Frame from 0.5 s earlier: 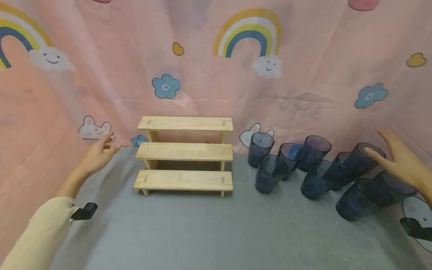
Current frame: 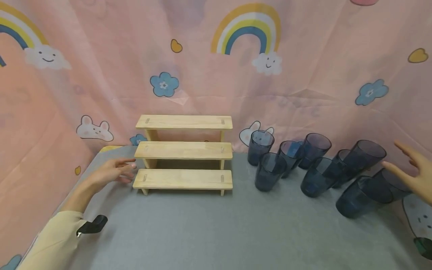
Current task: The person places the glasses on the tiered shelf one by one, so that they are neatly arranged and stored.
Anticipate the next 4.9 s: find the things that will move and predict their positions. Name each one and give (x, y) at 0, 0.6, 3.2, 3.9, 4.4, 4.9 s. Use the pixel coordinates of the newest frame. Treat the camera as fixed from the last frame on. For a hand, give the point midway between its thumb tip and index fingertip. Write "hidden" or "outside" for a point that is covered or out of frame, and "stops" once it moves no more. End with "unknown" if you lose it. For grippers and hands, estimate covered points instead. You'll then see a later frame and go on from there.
dark translucent glass: (390, 185) (390, 185) hidden hidden (381, 143) (347, 134)
left hand: (143, 162) (150, 172) stops
right hand: (395, 151) (409, 170) unknown

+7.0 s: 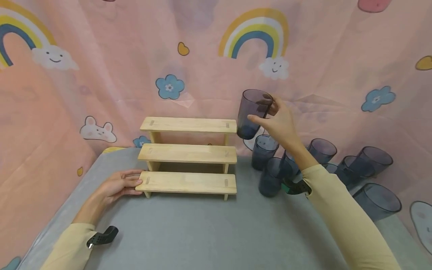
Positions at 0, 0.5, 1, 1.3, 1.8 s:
dark translucent glass: (253, 114) (221, 115) (192, 111) (175, 111) (160, 106)
right hand: (261, 106) (229, 105) (198, 103) (183, 103) (168, 97)

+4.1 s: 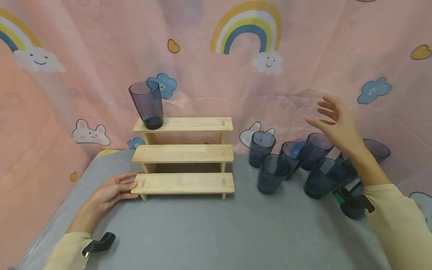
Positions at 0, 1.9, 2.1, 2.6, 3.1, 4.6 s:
dark translucent glass: (368, 155) (366, 158) (367, 158) (373, 153) (383, 137) (322, 111)
right hand: (321, 106) (375, 152) (372, 151) (383, 145) (396, 127) (331, 103)

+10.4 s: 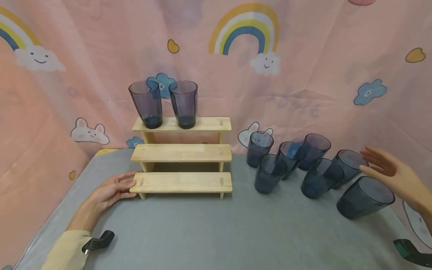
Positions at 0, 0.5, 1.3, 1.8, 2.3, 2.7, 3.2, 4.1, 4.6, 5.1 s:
dark translucent glass: (364, 197) (364, 197) (364, 197) (370, 194) (382, 179) (380, 165) (363, 150) (308, 133) (276, 122) (252, 111)
right hand: (366, 155) (384, 177) (368, 189) (377, 186) (395, 170) (397, 155) (377, 140) (316, 123) (284, 112) (258, 102)

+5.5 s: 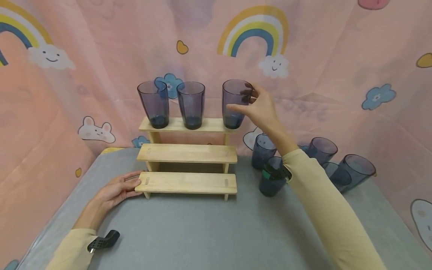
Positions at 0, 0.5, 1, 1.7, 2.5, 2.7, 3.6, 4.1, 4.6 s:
dark translucent glass: (352, 173) (352, 173) (352, 173) (352, 173) (352, 173) (356, 171) (355, 170) (368, 162) (371, 152)
right hand: (242, 95) (236, 97) (249, 97) (320, 122) (372, 158) (369, 165) (360, 165) (375, 156) (377, 143)

